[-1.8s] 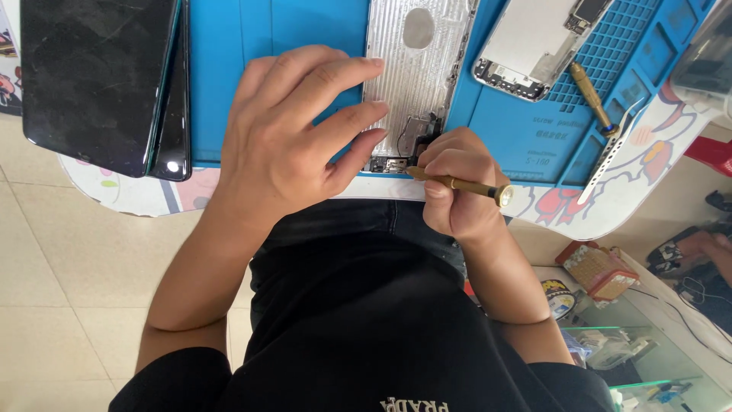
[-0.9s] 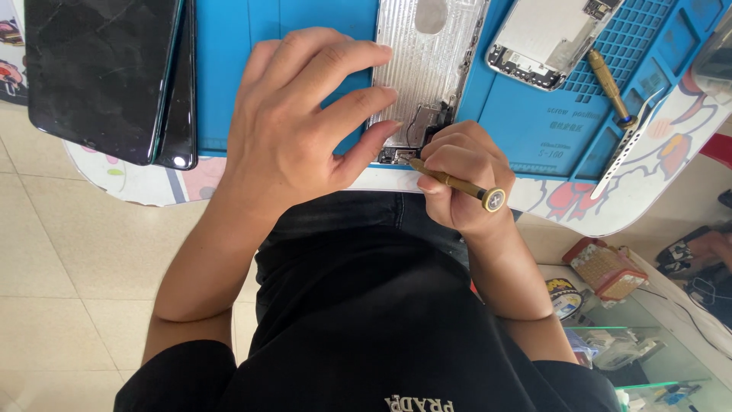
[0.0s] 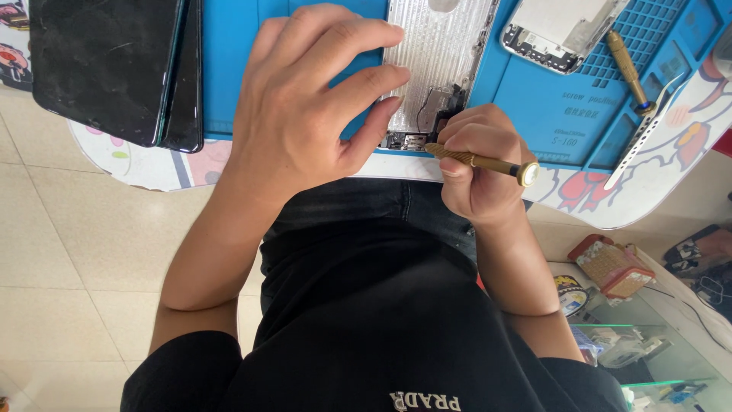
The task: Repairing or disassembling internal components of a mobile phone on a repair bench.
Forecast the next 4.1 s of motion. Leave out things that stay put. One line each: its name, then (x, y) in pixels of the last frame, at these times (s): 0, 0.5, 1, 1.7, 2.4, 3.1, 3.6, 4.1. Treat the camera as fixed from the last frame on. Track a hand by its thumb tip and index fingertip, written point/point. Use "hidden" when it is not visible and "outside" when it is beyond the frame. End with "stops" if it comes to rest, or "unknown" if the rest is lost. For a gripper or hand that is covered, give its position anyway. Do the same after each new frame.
gold precision screwdriver: (475, 160) (468, 158) (462, 165) (443, 168) (426, 169) (424, 172) (513, 162) (484, 150)
empty silver phone housing: (437, 39) (436, 40) (435, 43) (429, 61) (440, 50) (444, 49) (440, 44) (437, 45)
left hand: (378, 102)/(391, 84) (375, 99)/(391, 82) (372, 97)/(391, 82) (408, 174)/(411, 156) (415, 165)/(420, 159) (397, 168)/(400, 135) (393, 166)/(400, 129) (394, 160)/(399, 122)
right hand: (437, 158)/(462, 138) (429, 157)/(454, 137) (419, 153)/(450, 141) (401, 161)/(440, 153) (464, 203)/(455, 186) (435, 194)/(443, 187) (446, 163)/(460, 148) (422, 147)/(437, 134)

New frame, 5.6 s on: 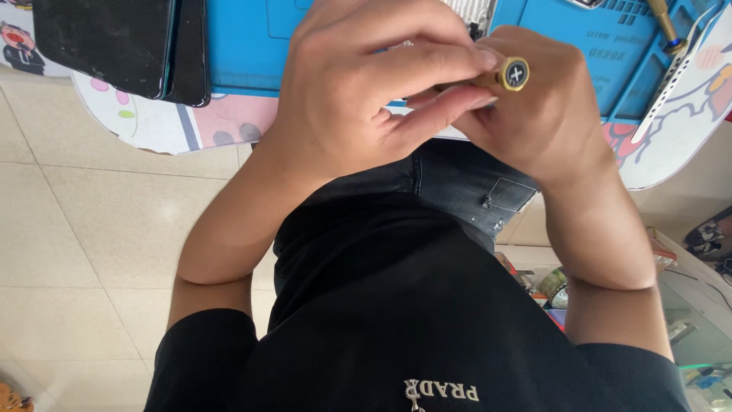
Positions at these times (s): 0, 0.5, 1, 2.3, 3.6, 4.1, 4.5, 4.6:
gold precision screwdriver: (486, 80) (495, 85) hidden (520, 92) (478, 139) hidden hidden hidden
empty silver phone housing: (471, 11) (474, 1) outside outside outside (463, 1) outside outside
left hand: (462, 113)/(470, 66) (478, 99)/(488, 73) (472, 115)/(464, 87) (393, 64)/(427, 46) (475, 135)/(477, 113) (469, 120)/(448, 100) (440, 120)/(470, 46) (433, 118)/(465, 46)
right hand: (443, 98)/(458, 79) (535, 101)/(557, 42) (458, 134)/(493, 94) (469, 84)/(486, 74) (489, 132)/(523, 43) (463, 138)/(486, 120) (481, 126)/(490, 97) (487, 127)/(483, 101)

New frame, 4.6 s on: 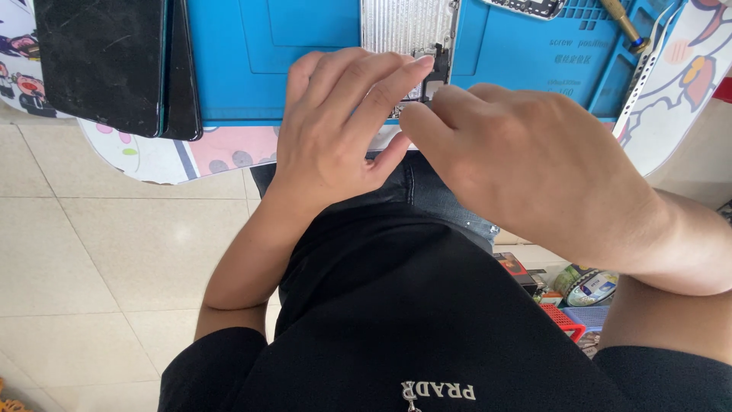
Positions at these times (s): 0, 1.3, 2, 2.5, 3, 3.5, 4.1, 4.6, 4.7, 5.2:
gold precision screwdriver: hidden hidden (610, 109) (579, 65) (567, 66) (569, 64) (677, 54) (689, 13) (701, 7) (670, 94)
empty silver phone housing: (409, 23) (406, 21) (380, 4) (381, 16) (384, 11) stops
phone housing with logic board: (525, 7) (525, 7) (525, 7) (525, 7) (525, 7) (525, 7) (525, 7) outside outside outside
left hand: (406, 134)/(418, 71) (402, 129)/(421, 81) (419, 127)/(424, 62) (415, 101)/(429, 58) (434, 99)/(428, 94) (420, 91)/(431, 77) (386, 82)/(421, 43) (356, 99)/(423, 59) (348, 103)/(421, 66) (362, 91)/(429, 48)
right hand: (449, 139)/(440, 117) (416, 137)/(430, 131) (574, 134)/(592, 110) (558, 95)/(553, 85) (544, 89)/(542, 83) (549, 86)/(546, 80) (542, 75)/(588, 88) (560, 61)/(593, 83) (561, 61)/(600, 77) (555, 108)/(583, 132)

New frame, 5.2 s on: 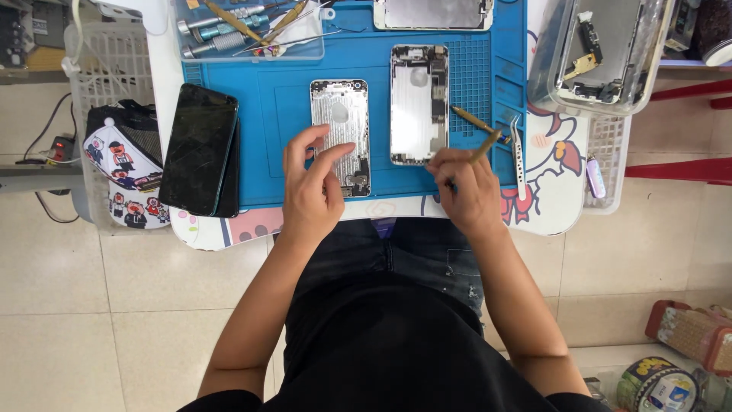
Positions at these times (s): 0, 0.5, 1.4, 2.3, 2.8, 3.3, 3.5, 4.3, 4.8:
gold precision screwdriver: (483, 150) (462, 178) (478, 132) (435, 68) (436, 84) (432, 85) (426, 92) (417, 86) hidden
phone housing with logic board: (420, 105) (401, 153) (389, 146) (394, 146) (403, 151) stops
left hand: (325, 172)/(350, 146) (345, 159)/(357, 148) (399, 160)/(399, 106) (390, 158)/(398, 124) (402, 160)/(406, 130) (403, 157)/(407, 131) (404, 158)/(407, 130) (401, 171)/(408, 145) (403, 170)/(410, 143)
right hand: (436, 168)/(445, 174) (419, 200)/(437, 197) (514, 152)/(474, 131) (409, 72)/(420, 67) (414, 85)/(416, 81) (409, 85)/(413, 83) (400, 93)/(407, 80) (397, 87)/(408, 69) (396, 80)/(433, 85)

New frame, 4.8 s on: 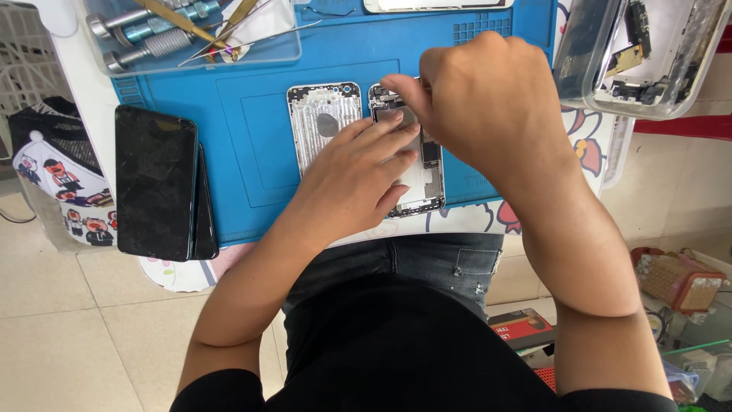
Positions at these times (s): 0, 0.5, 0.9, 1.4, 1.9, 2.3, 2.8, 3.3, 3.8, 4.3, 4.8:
gold precision screwdriver: hidden hidden hidden hidden (430, 61) (425, 66) (450, 72) (463, 56) (459, 69) (448, 79) (477, 64)
left hand: (404, 190)/(412, 156) (402, 191)/(411, 158) (408, 186)/(414, 153) (405, 183)/(413, 149) (405, 175)/(412, 141) (405, 173)/(413, 140) (408, 171)/(413, 140) (412, 159)/(416, 132) (406, 133)/(385, 71) (413, 128)/(391, 56) (410, 124)/(385, 53)
right hand: (394, 84)/(444, 91) (390, 96)/(418, 94) (407, 93)/(400, 72) (404, 75)/(418, 57) (419, 75)/(405, 32) (412, 75)/(413, 52) (431, 80)/(428, 58) (450, 55)/(453, 44) (444, 66)/(446, 56) (434, 73)/(438, 63) (462, 60)/(466, 52)

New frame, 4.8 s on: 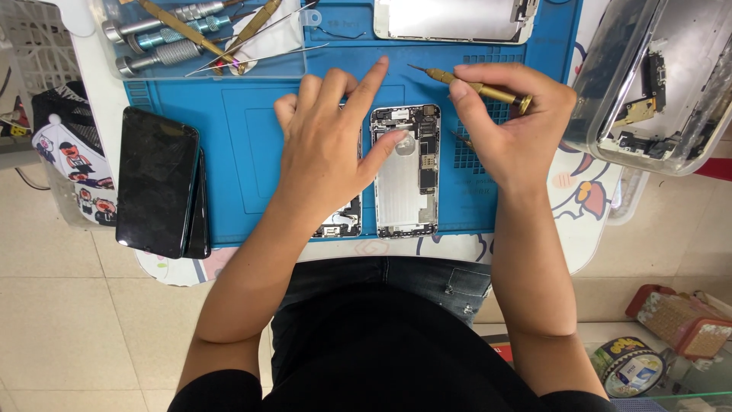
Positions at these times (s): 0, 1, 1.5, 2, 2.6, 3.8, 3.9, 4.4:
gold precision screwdriver: (474, 87) (435, 117) (436, 119) (437, 118) (411, 125) hidden hidden hidden
left hand: (403, 139)/(384, 68) (390, 163)/(383, 111) (392, 164)/(384, 110) (392, 163)/(384, 109) (385, 158)/(377, 106) stops
right hand: (459, 82)/(463, 75) (412, 116)/(418, 116) (412, 116)/(416, 118) (413, 117)/(418, 117) (396, 134)/(394, 119) (382, 149)/(363, 78) (382, 127)/(376, 83) (370, 120)/(363, 77)

